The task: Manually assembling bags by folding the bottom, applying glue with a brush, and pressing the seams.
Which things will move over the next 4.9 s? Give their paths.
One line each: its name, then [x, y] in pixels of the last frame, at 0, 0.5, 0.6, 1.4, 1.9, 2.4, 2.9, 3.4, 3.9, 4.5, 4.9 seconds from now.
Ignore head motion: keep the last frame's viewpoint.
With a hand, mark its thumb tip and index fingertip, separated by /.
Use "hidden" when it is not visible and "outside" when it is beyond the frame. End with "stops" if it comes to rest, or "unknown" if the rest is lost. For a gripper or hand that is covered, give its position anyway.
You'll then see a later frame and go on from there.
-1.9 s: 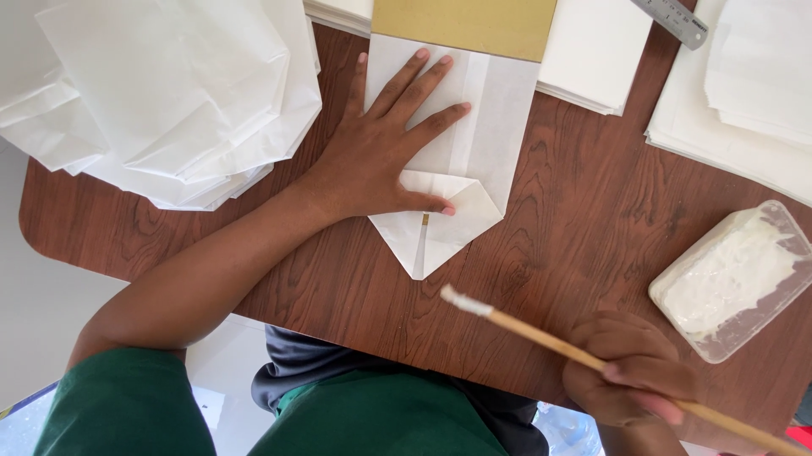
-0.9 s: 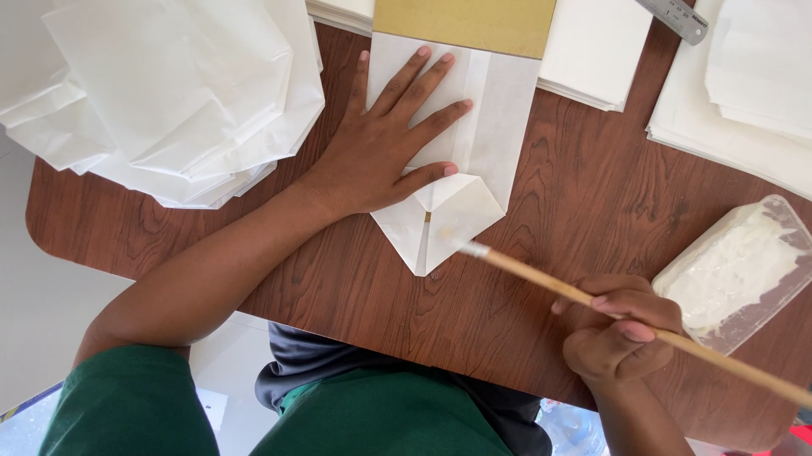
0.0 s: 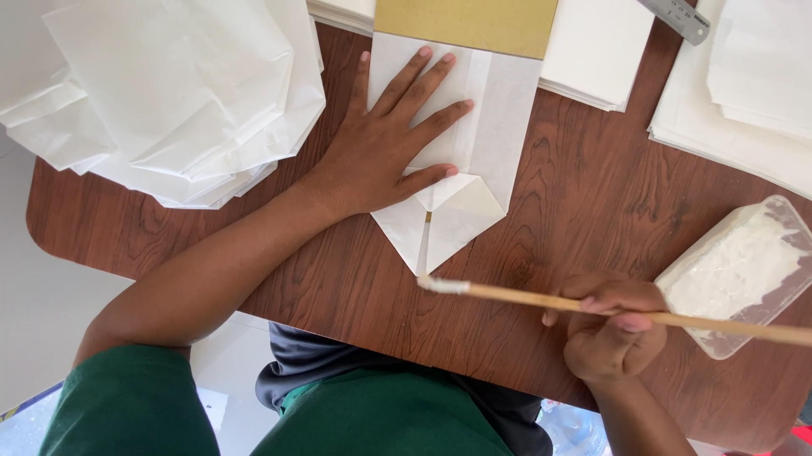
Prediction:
wooden glue brush: [622, 312] [582, 287] [565, 287] [633, 322] [626, 322] [788, 266] [786, 326] [746, 305] stops
white paper bag: [453, 144] [453, 147] [451, 145] [448, 147] [448, 145] [451, 159] [467, 155] [461, 151] [458, 158] [446, 166] [444, 175]
left hand: [458, 169]/[469, 104] [459, 169]/[469, 104] [460, 169]/[469, 105] [459, 169]/[468, 106] [458, 170]/[468, 106] [452, 146]/[472, 70] [443, 119]/[453, 60] [443, 123]/[447, 72] [445, 131]/[445, 101] [433, 151]/[437, 138] [429, 165]/[424, 165]
right hand: [629, 318]/[589, 300] [590, 294]/[552, 273] [572, 292]/[537, 273] [633, 323]/[596, 300] [623, 327]/[615, 337] outside outside [804, 368]/[770, 382] [507, 350]/[512, 351] [461, 281]/[444, 288] [460, 278]/[443, 277]

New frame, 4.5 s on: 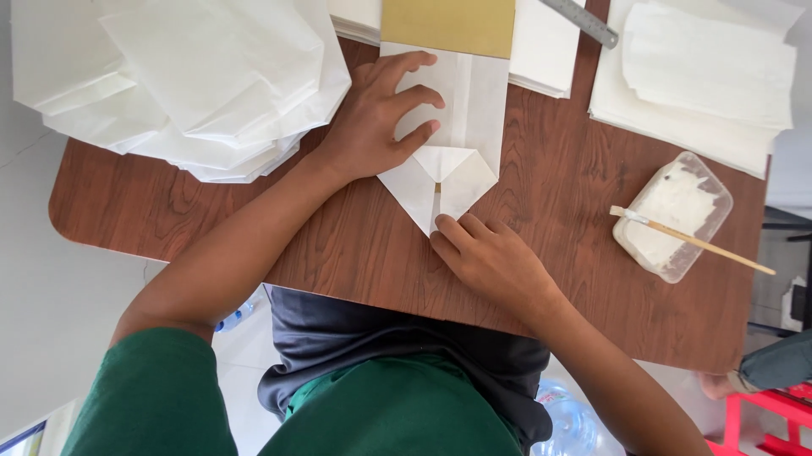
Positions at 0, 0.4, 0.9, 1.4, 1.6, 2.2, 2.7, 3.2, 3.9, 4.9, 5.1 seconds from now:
white paper bag: [444, 133] [443, 141] [445, 124] [446, 114] [445, 114] [448, 111] [444, 116] [445, 118] [441, 114] [436, 116] [435, 117]
left hand: [434, 121]/[437, 110] [431, 134]/[427, 133] [428, 190]/[419, 182] [439, 190]/[426, 187] [436, 189]/[424, 186] [439, 184]/[429, 175] [437, 175]/[430, 173] [431, 173]/[426, 173] [426, 164]/[436, 144] stops
right hand: [463, 234]/[448, 241] [461, 231]/[447, 232] [463, 200]/[463, 202] [458, 206]/[464, 188] [464, 194]/[470, 187] [463, 186]/[464, 184] [459, 185]/[462, 187] [455, 186]/[458, 187] [450, 183]/[460, 177] [428, 195]/[457, 145] [432, 197]/[454, 151]

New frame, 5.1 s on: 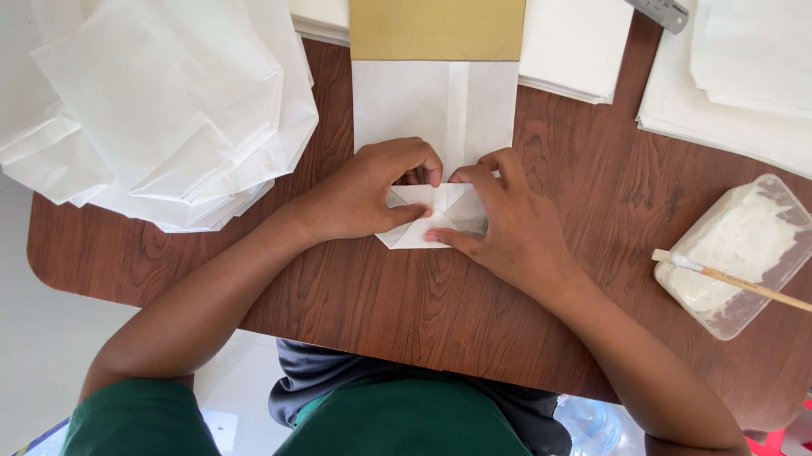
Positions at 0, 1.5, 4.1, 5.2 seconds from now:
white paper bag: [435, 146] [434, 154] [259, 137] [224, 94]
yellow cardboard template: [436, 33] [436, 33] outside [712, 74]
left hand: [424, 211]/[435, 184] [427, 250]/[443, 225] outside [479, 73]/[510, 63]
right hand: [433, 237]/[460, 184] [504, 180]/[529, 152] [363, 203]/[362, 184] outside/[811, 248]

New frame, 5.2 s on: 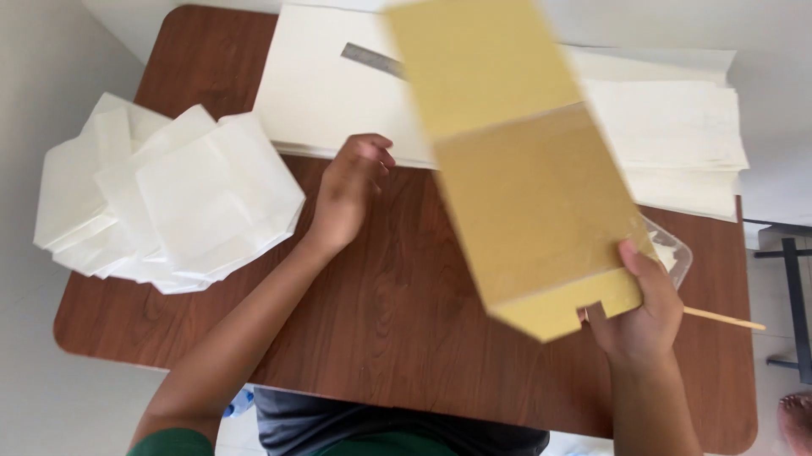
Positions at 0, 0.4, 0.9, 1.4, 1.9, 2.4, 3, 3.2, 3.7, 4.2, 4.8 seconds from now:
yellow cardboard template: [514, 146] [777, 130] [731, 141] [720, 146] [716, 144] [712, 146] [733, 151] [752, 152] [719, 174] [696, 182] [480, 234]
white paper sheet: [343, 89] [388, 91] [387, 85] [391, 83] [395, 83] [397, 81] [446, 28] [464, 153] [447, 295] [393, 297] [379, 304]
steel ruler: [378, 61] [378, 61] [378, 61] [378, 61] [378, 61] [378, 61] [502, 81] [467, 103] stops
left hand: [367, 159]/[388, 152] [422, 164]/[426, 143] [420, 127]/[412, 134] [421, 116]/[416, 120] [419, 113]/[418, 118] [434, 102]/[427, 86] [413, 80]/[411, 88] [496, 259]/[482, 257] [469, 399]/[476, 374] [356, 327]/[354, 296] [315, 322]/[302, 282]
right hand: [627, 251]/[623, 249] [789, 265]/[759, 224] [758, 287]/[762, 268] [682, 289]/[724, 296] [706, 279]/[744, 271] [725, 274]/[748, 245] [735, 281]/[753, 263] [744, 293]/[771, 281] [726, 300]/[760, 303] [747, 305]/[785, 286] [515, 357]/[544, 322]

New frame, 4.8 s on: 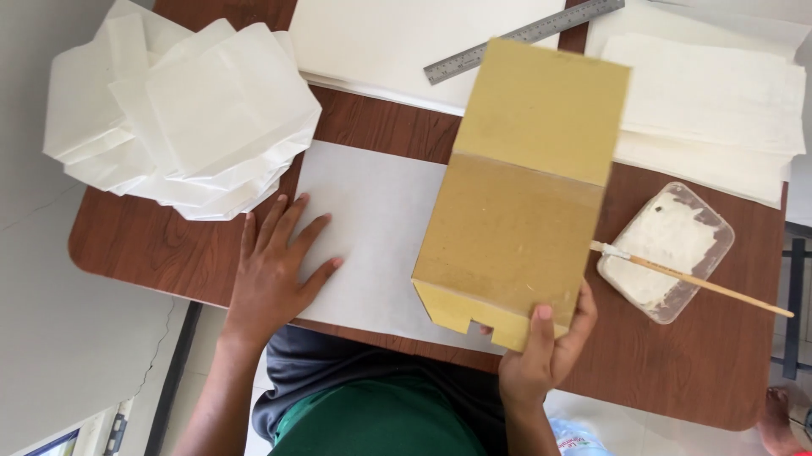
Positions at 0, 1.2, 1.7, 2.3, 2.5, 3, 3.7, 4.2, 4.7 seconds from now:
yellow cardboard template: [524, 184] [472, 177] [469, 172] [471, 173] [472, 170] [473, 170] [473, 171] [471, 174] [475, 177]
white paper sheet: [406, 247] [377, 228] [378, 229] [377, 234] [377, 232] [377, 233] [377, 237] [379, 238] [383, 243]
left hand: [340, 259]/[329, 216] [348, 266]/[328, 215] [349, 264]/[328, 214] [354, 265]/[326, 217] [354, 265]/[326, 217] [354, 267]/[314, 201] [352, 268]/[312, 204] [311, 291]/[257, 242] [337, 305]/[295, 267]
right hand: [549, 309]/[580, 279] [460, 320]/[465, 280] [467, 283]/[478, 250] [451, 255]/[466, 203] [458, 251]/[466, 205] [463, 252]/[466, 208] [462, 251]/[464, 207] [478, 311]/[485, 277] [472, 322]/[476, 295]

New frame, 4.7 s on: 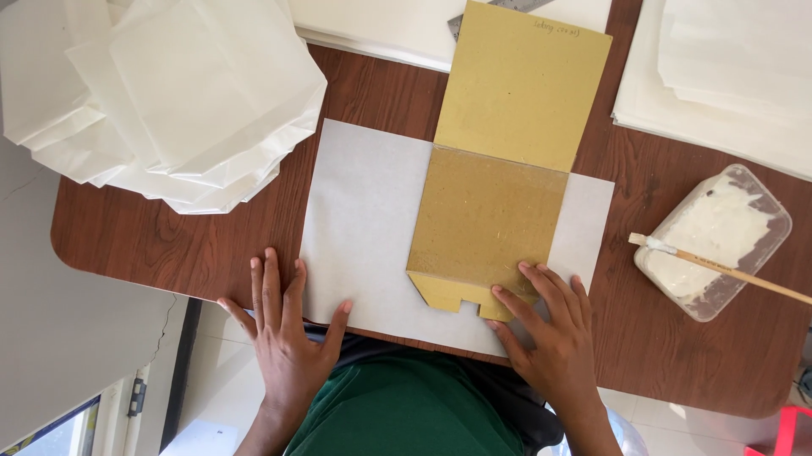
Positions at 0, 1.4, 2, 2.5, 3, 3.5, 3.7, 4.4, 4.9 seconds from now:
yellow cardboard template: [502, 160] [517, 132] stops
white paper sheet: [396, 233] [496, 252] [498, 247] [499, 249] [498, 248] [489, 251] [490, 252] [491, 251] [493, 258]
left hand: [348, 303]/[301, 263] [473, 329]/[478, 284] [466, 314]/[499, 248] [469, 316]/[501, 248] [464, 325]/[500, 255] [471, 236]/[513, 219] [475, 223]/[521, 210] [477, 227]/[513, 189] [487, 217]/[500, 182]
right hand: [493, 319]/[498, 292] [505, 320]/[502, 280] [521, 324]/[514, 276] [507, 320]/[516, 274] [509, 318]/[516, 273] [521, 330]/[516, 282] [498, 317]/[484, 291] [410, 381]/[399, 330] [537, 308]/[577, 283]

